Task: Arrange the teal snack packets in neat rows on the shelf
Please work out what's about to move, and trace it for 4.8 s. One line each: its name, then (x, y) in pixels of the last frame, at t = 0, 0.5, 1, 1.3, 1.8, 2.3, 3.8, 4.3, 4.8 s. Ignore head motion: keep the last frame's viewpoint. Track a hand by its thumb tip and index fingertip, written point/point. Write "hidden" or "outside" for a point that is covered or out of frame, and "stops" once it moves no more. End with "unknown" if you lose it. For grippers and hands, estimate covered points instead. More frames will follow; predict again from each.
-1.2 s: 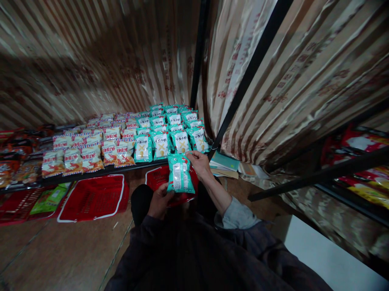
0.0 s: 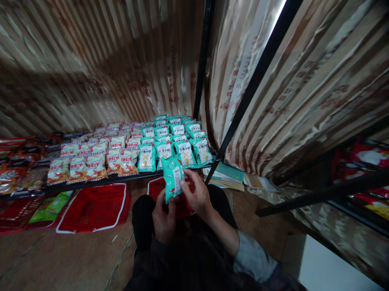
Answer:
teal snack packet: (173, 178) (181, 179) (185, 181) (181, 189) (177, 192) (178, 195) (176, 184) (168, 177) (169, 181)
left hand: (175, 198)/(169, 189) (187, 207)/(184, 193) (168, 190)/(168, 184) (164, 174)/(169, 173) (169, 176)/(168, 179) (172, 179)/(171, 178) (170, 187)/(172, 184) unknown
right hand: (183, 182)/(182, 171) (186, 184)/(180, 176) (191, 182)/(184, 173) (187, 189)/(180, 179) (187, 179)/(180, 174) (183, 178)/(183, 176) (185, 168)/(183, 167) (179, 187)/(179, 180) (180, 190)/(181, 184)

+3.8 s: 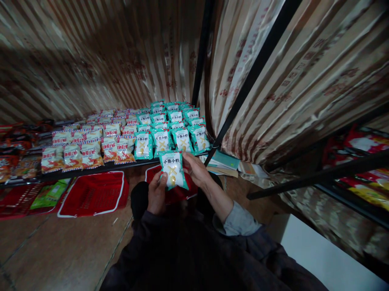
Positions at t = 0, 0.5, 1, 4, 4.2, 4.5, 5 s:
teal snack packet: (173, 171) (165, 164) (166, 167) (163, 176) (167, 174) (170, 173) (166, 169)
right hand: (182, 154)/(180, 154) (176, 173)/(177, 167) (177, 176)/(178, 170) (172, 169)/(178, 155) (175, 166)/(183, 153) (174, 167)/(182, 151) (172, 173)/(180, 155)

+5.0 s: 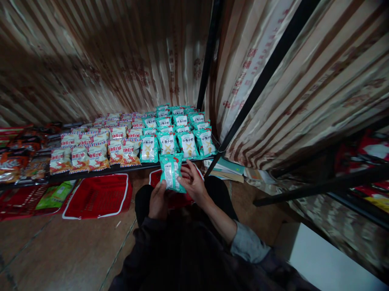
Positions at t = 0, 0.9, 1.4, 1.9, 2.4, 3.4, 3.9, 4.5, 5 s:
teal snack packet: (172, 173) (171, 172) (189, 171) (192, 172) (187, 175) (154, 160) (151, 156) (147, 155) (147, 153)
left hand: (167, 180)/(171, 177) (174, 187)/(163, 174) (181, 193)/(180, 179) (191, 197)/(186, 181) (177, 187)/(172, 177) (150, 170)/(148, 168) (146, 166)/(144, 165) (140, 167)/(139, 165) (148, 165)/(137, 157)
right hand: (178, 178)/(186, 159) (182, 185)/(179, 174) unknown

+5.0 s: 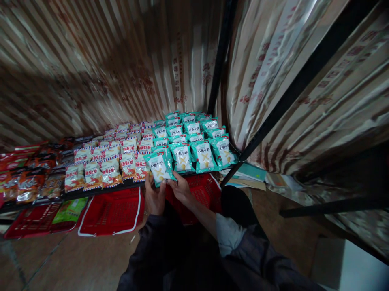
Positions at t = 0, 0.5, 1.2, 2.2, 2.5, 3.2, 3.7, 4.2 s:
left hand: (163, 181)/(149, 173) (164, 176)/(146, 172) (164, 175)/(148, 169) (167, 174)/(155, 166) stops
right hand: (168, 179)/(166, 171) (169, 181)/(168, 170) (167, 170)/(165, 165) (164, 162)/(165, 163) (165, 162)/(166, 162) (175, 173)/(170, 161) (182, 169)/(178, 160) (181, 168)/(179, 157)

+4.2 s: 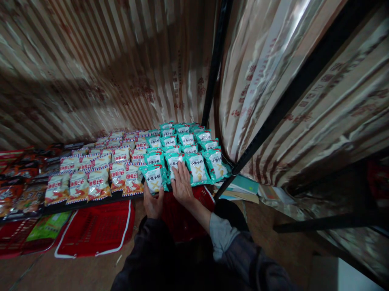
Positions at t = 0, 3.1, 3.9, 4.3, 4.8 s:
right hand: (174, 180)/(172, 168) (170, 178)/(170, 165) (193, 184)/(192, 171) stops

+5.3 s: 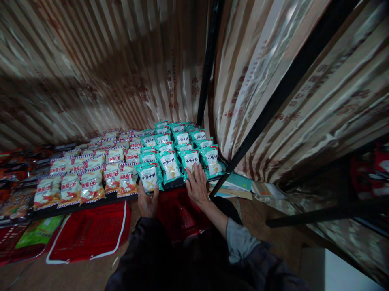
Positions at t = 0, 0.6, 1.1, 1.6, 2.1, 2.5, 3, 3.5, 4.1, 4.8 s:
teal snack packet: (148, 177) (148, 179) (150, 182) (152, 187) (161, 187) (166, 194) (171, 194) (176, 197) (155, 190) (156, 193)
left hand: (156, 186)/(141, 179) (155, 187)/(140, 179) (156, 190)/(142, 180) (159, 197)/(145, 186) (154, 198)/(154, 191) (158, 204)/(156, 196) (158, 208)/(158, 201) (161, 213)/(163, 205) (150, 192)/(153, 188) (157, 194)/(156, 187)
right hand: (188, 181)/(187, 168) (167, 195)/(164, 180) (159, 171)/(159, 165) (159, 172)/(159, 172) (169, 170)/(169, 170) (163, 179)/(163, 176) (169, 171)/(169, 171) (172, 173)/(171, 174) (178, 187)/(176, 186) (180, 200)/(182, 198)

